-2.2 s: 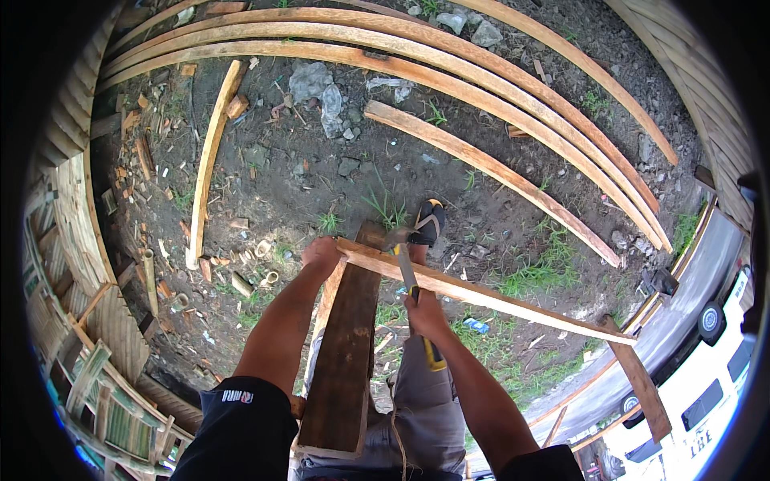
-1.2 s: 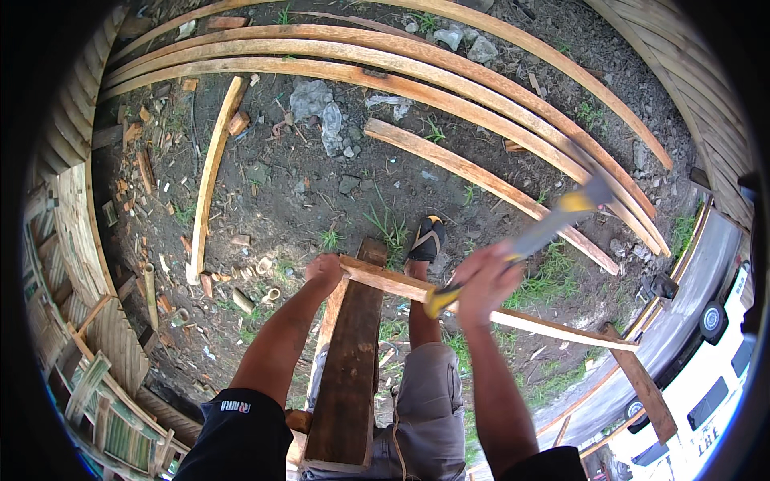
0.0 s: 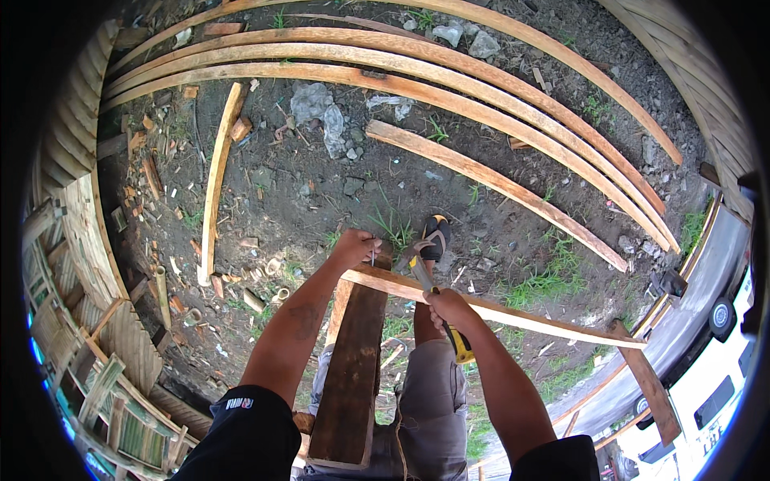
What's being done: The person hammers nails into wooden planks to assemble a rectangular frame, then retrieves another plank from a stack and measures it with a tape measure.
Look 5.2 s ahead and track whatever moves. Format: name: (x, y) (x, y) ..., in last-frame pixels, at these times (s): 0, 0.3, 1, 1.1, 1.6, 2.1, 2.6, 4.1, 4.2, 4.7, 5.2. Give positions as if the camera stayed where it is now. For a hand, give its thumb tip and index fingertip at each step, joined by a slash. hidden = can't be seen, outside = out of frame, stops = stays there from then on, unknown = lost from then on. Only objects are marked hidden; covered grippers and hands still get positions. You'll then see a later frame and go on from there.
yellow and gray claw hammer: (431, 292) (455, 267) (494, 201) (528, 186) (604, 153) (630, 140) (641, 115) (651, 76) (510, 223) (540, 199) (466, 256)
steel nail: (373, 256) (387, 263) (385, 266) (385, 266) hidden hidden hidden hidden hidden hidden hidden
left hand: (378, 243)/(375, 250) (389, 268)/(383, 270) (387, 269)/(382, 268) (387, 269)/(383, 268) (371, 266)/(367, 254) (357, 273)/(347, 262) stops
right hand: (426, 297)/(431, 312) (444, 276)/(449, 280) (479, 226)/(481, 239) (486, 216)/(481, 226) (537, 181)/(522, 196) (571, 146)/(573, 152) (577, 128)/(572, 143) (557, 130)/(556, 153) (467, 213)/(471, 216) (493, 201)/(495, 205) (443, 256)/(457, 249)

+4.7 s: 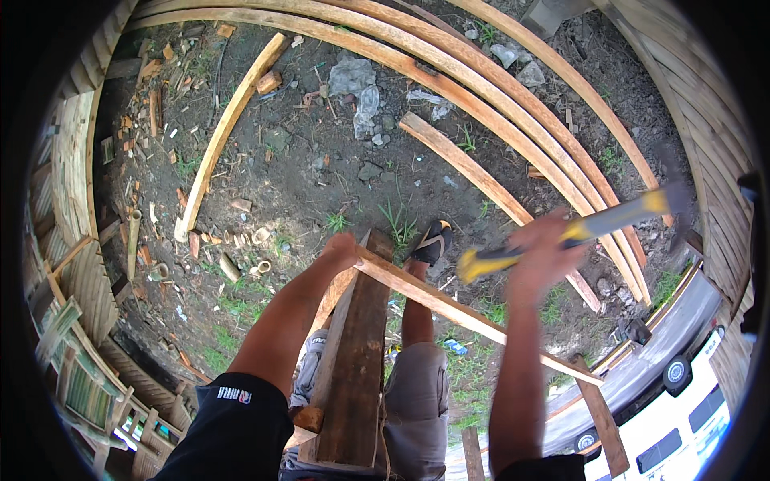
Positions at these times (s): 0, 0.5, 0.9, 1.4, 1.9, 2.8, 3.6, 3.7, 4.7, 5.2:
yellow and gray claw hammer: (580, 231) (488, 266) (603, 197) (461, 333) outside outside (423, 303) (425, 301) (528, 200) (598, 195)
steel nail: hidden hidden hidden hidden hidden outside (388, 248) (387, 248) (380, 261) hidden
left hand: (360, 265)/(349, 248) (360, 265)/(348, 249) (360, 263)/(348, 248) (351, 262)/(349, 252) outside outside (387, 253)/(376, 254) (386, 254)/(376, 255) (385, 256)/(374, 258) (370, 250)/(366, 241)
right hand: (539, 222)/(539, 227) (468, 262)/(479, 258) (552, 209)/(551, 219) (448, 361)/(468, 355) outside outside (416, 312)/(422, 316) (420, 311)/(424, 314) (497, 223)/(492, 234) (543, 213)/(533, 226)

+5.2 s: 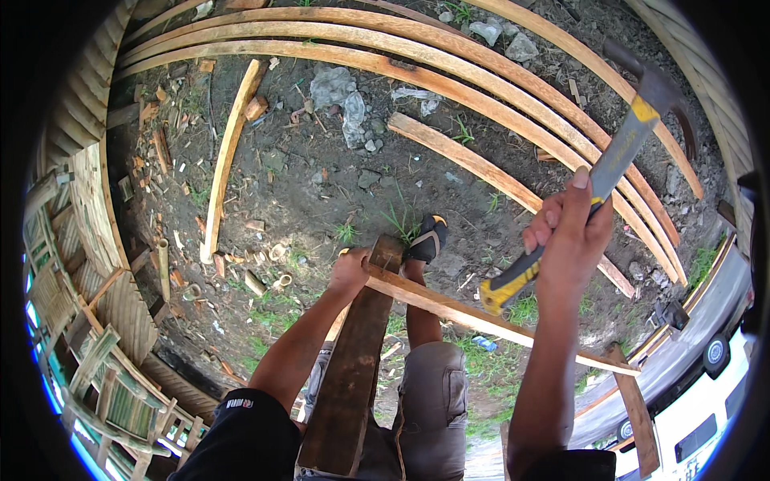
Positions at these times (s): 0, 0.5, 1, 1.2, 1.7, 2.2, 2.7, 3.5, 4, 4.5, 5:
yellow and gray claw hammer: (598, 184) (655, 195) (681, 189) (403, 307) (408, 312) (400, 318) (403, 318) (463, 251) (425, 225) (408, 225) (395, 227)
left hand: (372, 260)/(368, 252) (362, 277)/(347, 272) (366, 277)/(353, 263) (366, 280)/(355, 264) (366, 278)/(362, 251) (366, 278)/(363, 255) (367, 279)/(361, 251) (364, 279)/(357, 253) (408, 217)/(399, 225) (390, 236)/(392, 246) (398, 260)/(387, 266)
right hand: (528, 215)/(523, 229) (541, 227)/(539, 239) (570, 195)/(573, 203) (400, 315)/(415, 296) (405, 302)/(419, 289) (417, 290)/(427, 281) (420, 292)/(424, 297) (442, 267)/(448, 267) (484, 206)/(430, 216) (411, 169)/(413, 178) (397, 169)/(403, 181)

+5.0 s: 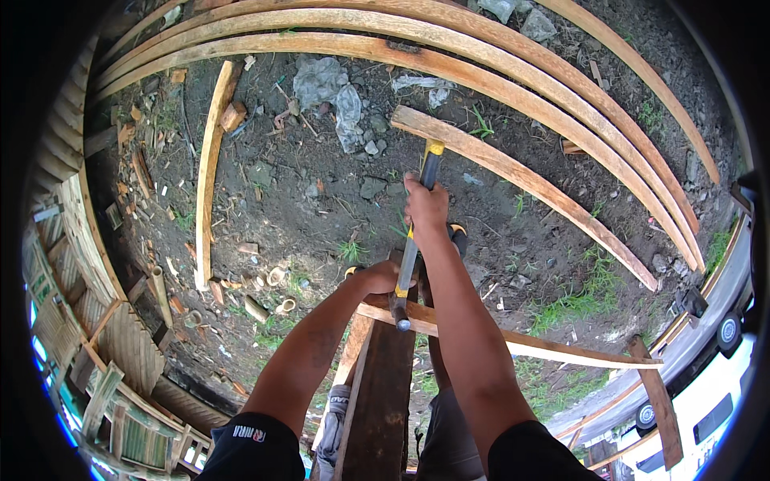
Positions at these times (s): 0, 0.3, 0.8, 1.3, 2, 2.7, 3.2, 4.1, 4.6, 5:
yellow and gray claw hammer: (411, 247) (418, 245) (479, 295) (478, 284) (431, 310) (497, 280) (508, 230) (569, 211) (657, 180) (516, 241)
left hand: (416, 283)/(403, 289) (409, 287)/(403, 285) (436, 284)/(424, 285) (463, 253)/(464, 249) (391, 202)/(389, 207) (386, 277)/(377, 283) (381, 280)/(373, 283) (370, 301)/(368, 268) (367, 313)/(368, 278) (373, 312)/(370, 281)
right hand: (408, 175)/(416, 189) (416, 174)/(423, 190) (508, 243)/(516, 257) (450, 267)/(464, 274) (419, 332)/(427, 336) (487, 305)/(488, 314) (478, 262)/(481, 270) (508, 267)/(512, 276) (546, 254)/(538, 264) (492, 268)/(502, 280)

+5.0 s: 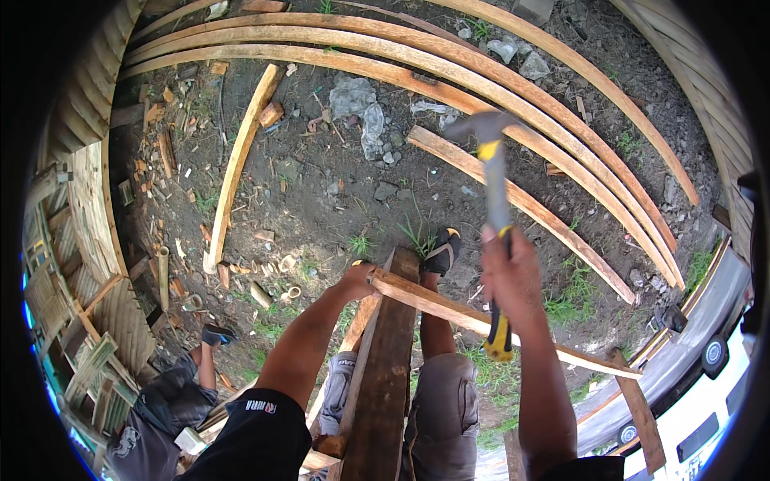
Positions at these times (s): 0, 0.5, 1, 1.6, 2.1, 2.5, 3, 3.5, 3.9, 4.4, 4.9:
yellow and gray claw hammer: (498, 222) (491, 228) (454, 252) (487, 362) (502, 467) outside (537, 479) (613, 462) (661, 439) (683, 416) (671, 442)
steel nail: hidden hidden hidden hidden outside outside outside (627, 448) (667, 422) (684, 402) (672, 434)
left hand: (377, 295)/(377, 270) (381, 300)/(368, 271) (384, 302)/(372, 278) (388, 276)/(389, 258) outside outside outside/(569, 479) (625, 451)/(624, 447) (666, 426)/(665, 422) (684, 405)/(682, 400) (672, 436)/(669, 435)
right hand: (481, 238)/(488, 252) (471, 246)/(476, 264) (431, 270)/(439, 284) (477, 344)/(482, 346) (489, 475)/(484, 468) outside outside/(530, 477) (612, 464)/(607, 463) (662, 439)/(659, 439) (687, 415)/(685, 412) (675, 441)/(672, 440)

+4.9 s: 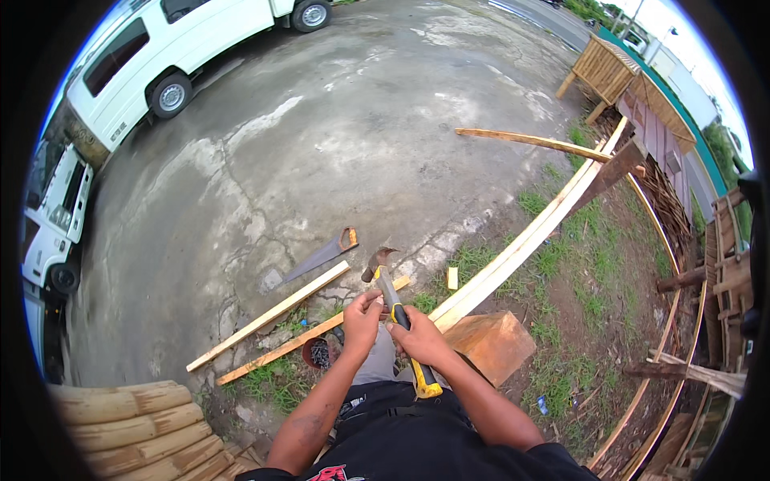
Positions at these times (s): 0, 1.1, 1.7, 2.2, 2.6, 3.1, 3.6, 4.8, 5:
yellow and gray claw hammer: (396, 310) outside outside (610, 472) outside outside outside outside outside
left hand: (381, 300)/(383, 293) outside outside (586, 435)/(585, 431) (610, 463)/(611, 457) outside outside outside outside
right hand: (390, 327)/(395, 323) outside outside (610, 471)/(606, 473) outside outside outside outside outside

